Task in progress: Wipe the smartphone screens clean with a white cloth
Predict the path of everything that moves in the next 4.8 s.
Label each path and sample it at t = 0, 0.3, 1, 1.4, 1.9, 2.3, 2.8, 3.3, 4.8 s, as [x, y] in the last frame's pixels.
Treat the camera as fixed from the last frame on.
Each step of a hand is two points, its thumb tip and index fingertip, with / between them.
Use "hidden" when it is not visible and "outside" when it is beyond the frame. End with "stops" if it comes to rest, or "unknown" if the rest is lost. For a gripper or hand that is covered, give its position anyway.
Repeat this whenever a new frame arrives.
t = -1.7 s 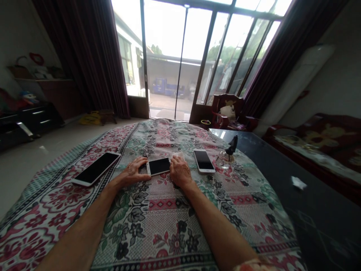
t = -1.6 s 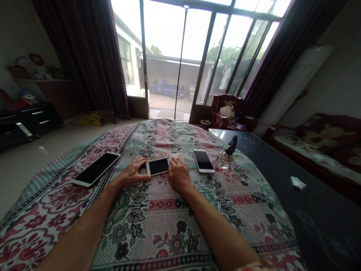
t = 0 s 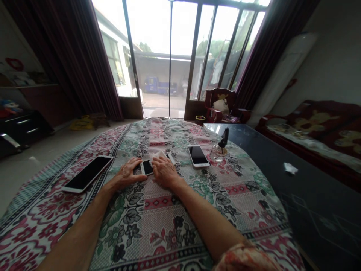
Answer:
white cloth: [160, 157] [170, 155] [168, 157] [154, 162] [168, 158] [160, 157] [170, 154] [149, 160] [168, 154]
right hand: [153, 166]/[150, 164] [162, 163]/[160, 159] [163, 161]/[161, 160] [151, 176]/[145, 173] [166, 163]/[161, 161] [155, 168]/[151, 165] [165, 162]/[162, 161] [146, 175]/[141, 172] [161, 164]/[157, 162]

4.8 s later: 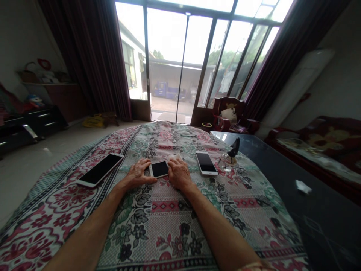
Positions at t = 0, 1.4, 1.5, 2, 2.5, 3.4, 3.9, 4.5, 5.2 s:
white cloth: [177, 159] [160, 172] [159, 172] [158, 168] [160, 176] [169, 174] [173, 165] [177, 165] [178, 176]
right hand: [169, 168]/[166, 165] [156, 185]/[149, 183] [156, 183]/[149, 181] [155, 176]/[148, 175] [158, 184]/[149, 182] [168, 184]/[159, 178] [168, 170]/[163, 167] [172, 170]/[168, 164] [179, 186]/[171, 178]

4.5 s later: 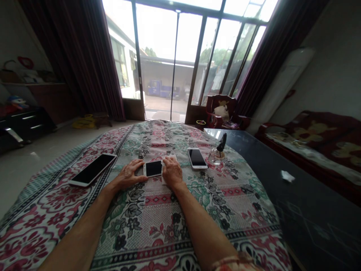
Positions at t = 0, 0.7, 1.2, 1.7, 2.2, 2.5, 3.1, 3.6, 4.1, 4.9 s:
white cloth: [169, 161] [170, 171] [170, 164] [166, 171] [153, 167] [155, 172] [148, 171] [161, 164] [150, 167] [162, 162]
right hand: [165, 166]/[161, 161] [172, 181]/[163, 174] [169, 166]/[162, 163] [168, 178]/[158, 174] [152, 174]/[144, 171] [156, 178]/[147, 176] [149, 180]/[140, 176] [159, 168]/[151, 166] [148, 174]/[141, 171] [158, 170]/[154, 165]

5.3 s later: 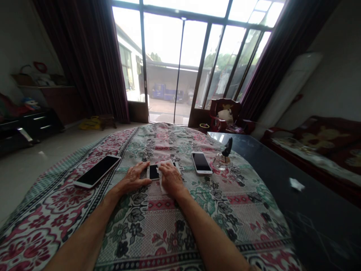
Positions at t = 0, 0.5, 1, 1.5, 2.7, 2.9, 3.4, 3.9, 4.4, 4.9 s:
white cloth: [165, 167] [175, 165] [175, 170] [171, 174] [168, 163] [154, 165] [174, 161] [161, 163] [157, 167] [172, 161]
right hand: [163, 173]/[156, 169] [174, 169]/[169, 162] [175, 175]/[167, 170] [173, 181]/[164, 175] [164, 171]/[159, 168] [152, 176]/[146, 172] [169, 168]/[164, 164] [157, 173]/[151, 169] [159, 173]/[155, 174] [171, 165]/[168, 166]

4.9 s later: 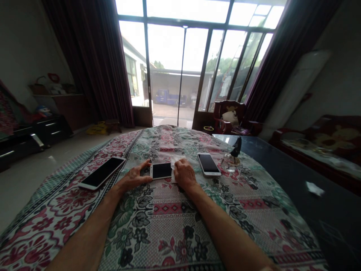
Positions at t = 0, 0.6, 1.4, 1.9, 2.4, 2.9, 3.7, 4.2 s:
white cloth: [178, 163] [157, 165] [178, 162] [160, 162] [157, 167] [167, 166] [159, 163] [168, 163]
right hand: [176, 166]/[174, 167] [156, 176]/[151, 174] [175, 169]/[172, 166] [156, 173]/[153, 171] [155, 181]/[149, 178] [168, 173]/[162, 172] [154, 176]/[152, 170] [166, 171]/[165, 174]

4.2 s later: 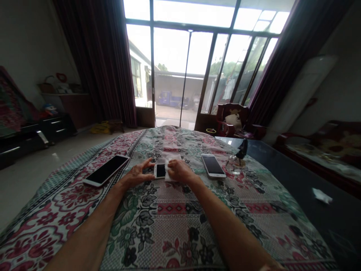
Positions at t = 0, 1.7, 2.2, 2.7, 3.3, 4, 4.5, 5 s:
white cloth: [171, 163] [171, 160] [183, 159] [164, 160] [184, 160] [161, 161] [182, 158] [184, 164]
white smartphone: [166, 170] [166, 170] [167, 170] [173, 169] [169, 170] [173, 169] [168, 170] [167, 170]
left hand: [155, 176]/[154, 158] [155, 177]/[156, 168] [155, 177]/[156, 168] [155, 177]/[156, 168] [155, 177]/[157, 168] [154, 177]/[158, 170] [156, 177]/[157, 168] [153, 176]/[159, 166]
right hand: [170, 171]/[169, 173] [167, 174]/[164, 173] [177, 172]/[174, 168] [158, 172]/[155, 173] [182, 163]/[180, 162] [157, 171]/[155, 174] [178, 165]/[174, 166] [180, 169]/[176, 166]

